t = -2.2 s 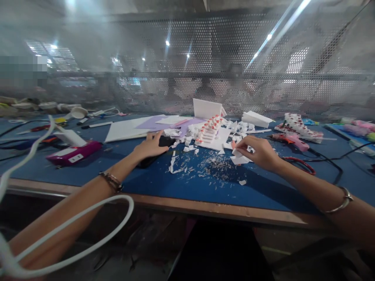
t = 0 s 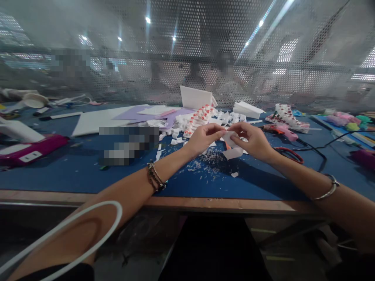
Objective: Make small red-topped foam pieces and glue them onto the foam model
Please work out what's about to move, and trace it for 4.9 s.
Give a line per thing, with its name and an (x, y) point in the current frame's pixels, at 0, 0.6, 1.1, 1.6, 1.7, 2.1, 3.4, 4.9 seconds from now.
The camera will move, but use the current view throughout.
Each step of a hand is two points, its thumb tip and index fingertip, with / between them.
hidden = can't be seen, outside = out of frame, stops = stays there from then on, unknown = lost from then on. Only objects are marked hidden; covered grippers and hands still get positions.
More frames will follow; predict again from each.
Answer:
small white foam sheet: (232, 146) (213, 154) (196, 161) (195, 160) (195, 159) (197, 158) (213, 151) (218, 152)
left hand: (227, 133)/(226, 134) (212, 140)/(211, 144) (202, 176)/(202, 178) (199, 175)/(199, 177) (199, 175)/(198, 178) (199, 175)/(199, 176) (219, 147)/(214, 148) (223, 138)/(221, 141)
right hand: (232, 138)/(228, 131) (233, 149)/(231, 152) (213, 177)/(210, 175) (206, 176)/(206, 178) (206, 175)/(206, 178) (210, 173)/(209, 177) (223, 146)/(220, 147) (227, 143)/(222, 140)

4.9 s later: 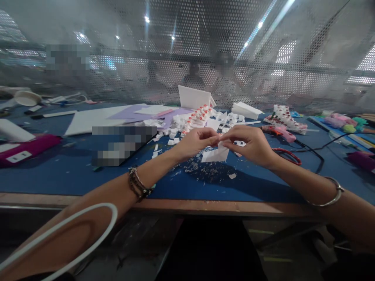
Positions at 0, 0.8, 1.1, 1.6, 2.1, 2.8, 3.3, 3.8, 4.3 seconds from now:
small white foam sheet: (216, 153) (226, 153) (228, 151) (228, 151) (228, 150) stops
left hand: (221, 139)/(219, 142) (221, 138)/(219, 142) (221, 137)/(218, 141) (223, 141)/(222, 142) (223, 140)/(224, 140) (223, 140)/(224, 138) stops
right hand: (225, 144)/(219, 142) (223, 143)/(221, 141) (224, 142)/(222, 140) (224, 142)/(226, 140) (225, 139)/(227, 137) (225, 139)/(226, 138) (225, 138)/(231, 136) stops

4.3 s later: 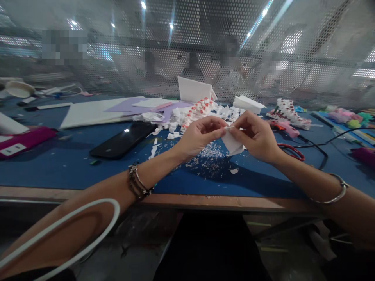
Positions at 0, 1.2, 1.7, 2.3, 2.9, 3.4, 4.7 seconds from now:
small white foam sheet: (233, 141) (236, 147) (242, 151) (241, 151) (239, 149) (236, 145) (236, 149)
left hand: (227, 132)/(226, 130) (226, 130)/(226, 131) (226, 132)/(227, 131) (227, 134)/(228, 133) (228, 138)/(228, 132) (227, 131)/(225, 122) (228, 133)/(234, 133)
right hand: (231, 131)/(235, 133) (229, 134)/(222, 129) (231, 136)/(225, 134) (232, 134)/(227, 134) (227, 134)/(233, 135) (230, 128)/(231, 129) (229, 137)/(237, 131)

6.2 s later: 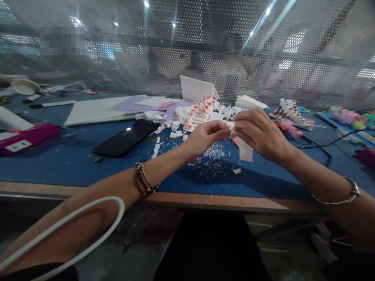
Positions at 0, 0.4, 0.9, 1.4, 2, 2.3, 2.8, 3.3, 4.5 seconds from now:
small white foam sheet: (244, 147) (248, 149) (240, 145) (237, 144) (237, 143) (236, 139) (237, 136) (237, 136) (242, 143)
left hand: (232, 131)/(229, 135) (232, 135)/(229, 135) (232, 133)/(231, 134) (230, 132)/(228, 125) (233, 133)/(233, 132) (232, 129)/(229, 130) (232, 131)/(232, 132) (233, 133)/(234, 130) (232, 133)/(231, 133)
right hand: (237, 133)/(232, 131) (235, 133)/(236, 132) (234, 130)/(234, 131) (233, 129)/(234, 132) (232, 131)/(239, 130) (233, 133)/(234, 126) (237, 136)/(230, 133) (237, 131)/(235, 133) (234, 137)/(238, 136)

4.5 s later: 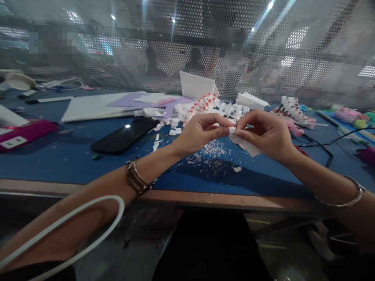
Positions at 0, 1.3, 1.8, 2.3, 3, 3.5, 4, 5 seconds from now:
small white foam sheet: (243, 140) (238, 133) (244, 140) (244, 138) (244, 141) (235, 130) (237, 129) (238, 136)
left hand: (233, 130)/(232, 130) (233, 130)/(231, 133) (235, 135)/(236, 130) (233, 128)/(237, 124) (234, 131)/(236, 128) (233, 126)/(227, 129) (231, 129)/(233, 127) (232, 134)/(227, 133)
right hand: (236, 134)/(239, 133) (239, 133)/(234, 133) (235, 130)/(240, 130) (237, 124)/(238, 125) (232, 132)/(241, 129) (239, 133)/(230, 129) (237, 135)/(230, 132) (238, 137)/(229, 136)

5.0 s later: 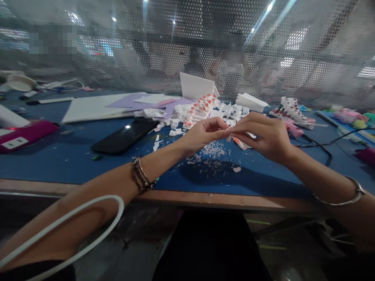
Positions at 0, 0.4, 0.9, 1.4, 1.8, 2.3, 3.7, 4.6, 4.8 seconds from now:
small white foam sheet: (237, 137) (238, 136) (245, 139) (242, 138) (242, 140) (242, 137) (239, 134) (235, 131) (234, 131)
left hand: (232, 134)/(227, 134) (233, 134)/(229, 132) (234, 135)/(238, 126) (233, 130)/(236, 126) (233, 133)/(233, 128) (232, 133)/(238, 126) (234, 130)/(233, 131) stops
right hand: (237, 137)/(228, 136) (237, 132)/(235, 134) (235, 130)/(239, 130) (235, 129)/(240, 130) (235, 132)/(239, 131) (239, 131)/(241, 132) (234, 136)/(234, 123) (237, 133)/(229, 131) (238, 135)/(230, 133)

